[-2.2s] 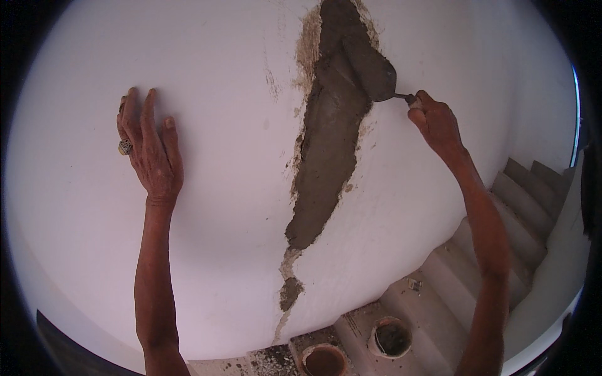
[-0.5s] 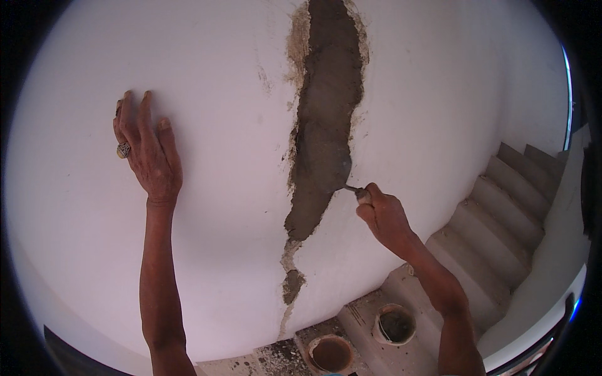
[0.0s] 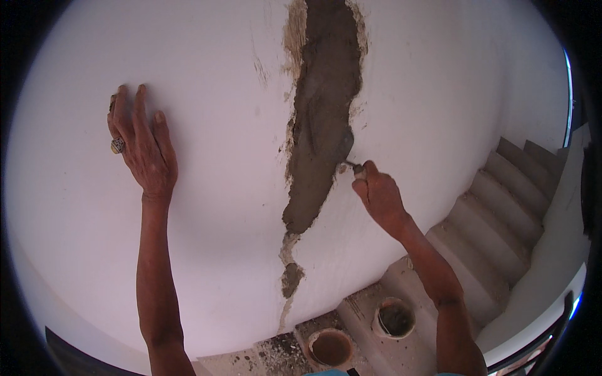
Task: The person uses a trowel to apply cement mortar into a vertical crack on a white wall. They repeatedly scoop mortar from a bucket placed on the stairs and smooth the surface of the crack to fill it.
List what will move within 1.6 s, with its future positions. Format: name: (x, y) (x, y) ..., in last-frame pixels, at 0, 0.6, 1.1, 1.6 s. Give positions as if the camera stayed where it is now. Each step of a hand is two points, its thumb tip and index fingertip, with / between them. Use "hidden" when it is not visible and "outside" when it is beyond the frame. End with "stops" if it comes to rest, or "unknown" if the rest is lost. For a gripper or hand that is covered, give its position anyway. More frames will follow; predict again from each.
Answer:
metal trowel with wooden handle: (338, 144) (330, 152) (347, 110) (310, 110)
right hand: (357, 179)/(366, 174) (347, 189)/(358, 182) (369, 151)/(378, 146) (339, 146)/(350, 139)

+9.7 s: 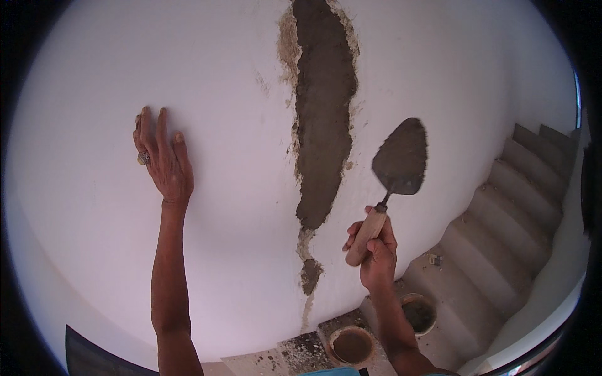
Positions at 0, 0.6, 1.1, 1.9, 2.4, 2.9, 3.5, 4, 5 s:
metal trowel with wooden handle: (397, 176) (350, 131) (336, 114) (334, 133) (335, 137) (325, 164) (321, 188) (323, 158) (321, 190)
right hand: (368, 242)/(367, 209) (380, 182)/(378, 160) (374, 151)/(370, 135) (353, 170)/(356, 168) (359, 175)/(355, 173) (346, 196)/(347, 204) (337, 215)/(338, 217) (332, 192)/(330, 192) (344, 224)/(340, 219)

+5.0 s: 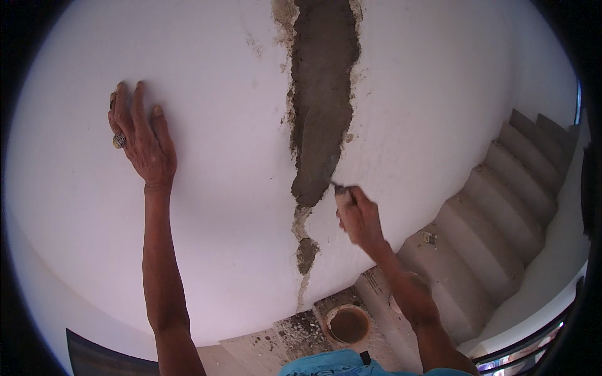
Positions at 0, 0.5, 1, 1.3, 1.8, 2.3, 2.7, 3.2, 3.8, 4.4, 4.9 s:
metal trowel with wooden handle: (320, 164) (329, 145) (338, 137) (326, 186) (323, 178) (325, 158) (319, 213) (389, 74) (355, 85) (360, 95) (342, 117)
right hand: (346, 202)/(341, 197) (354, 182)/(353, 175) (362, 176)/(359, 169) (358, 215)/(355, 205) (348, 211)/(350, 201) (351, 195)/(352, 182) (352, 236)/(350, 226) (408, 118)/(404, 109) (382, 124)/(380, 117) (391, 137)/(382, 130) (378, 155)/(370, 147)

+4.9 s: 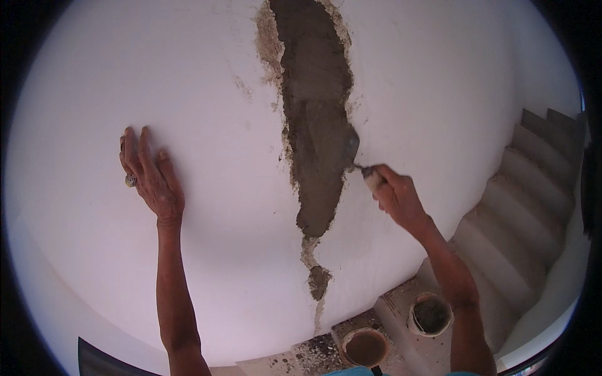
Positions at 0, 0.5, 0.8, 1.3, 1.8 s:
metal trowel with wooden handle: (341, 148) (332, 151) (336, 105) (342, 109) (331, 159)
right hand: (379, 183)/(371, 175) (364, 184)/(362, 177) (373, 144)/(366, 145) (376, 144)/(373, 144) (357, 195)/(357, 185)

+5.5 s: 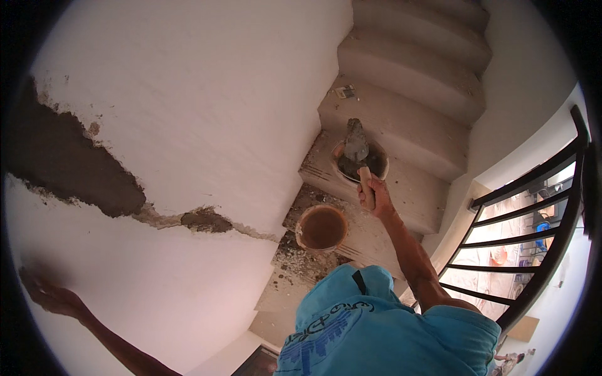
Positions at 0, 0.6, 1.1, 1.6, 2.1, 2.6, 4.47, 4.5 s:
metal trowel with wooden handle: (357, 150) (349, 96) (493, 28) (60, 60) (155, 191) (277, 211) hidden hidden
right hand: (369, 180)/(360, 174) (357, 143)/(344, 129) (354, 65)/(409, 41) (105, 151)/(67, 102) (218, 216)/(200, 188) (314, 215)/(301, 201) unknown

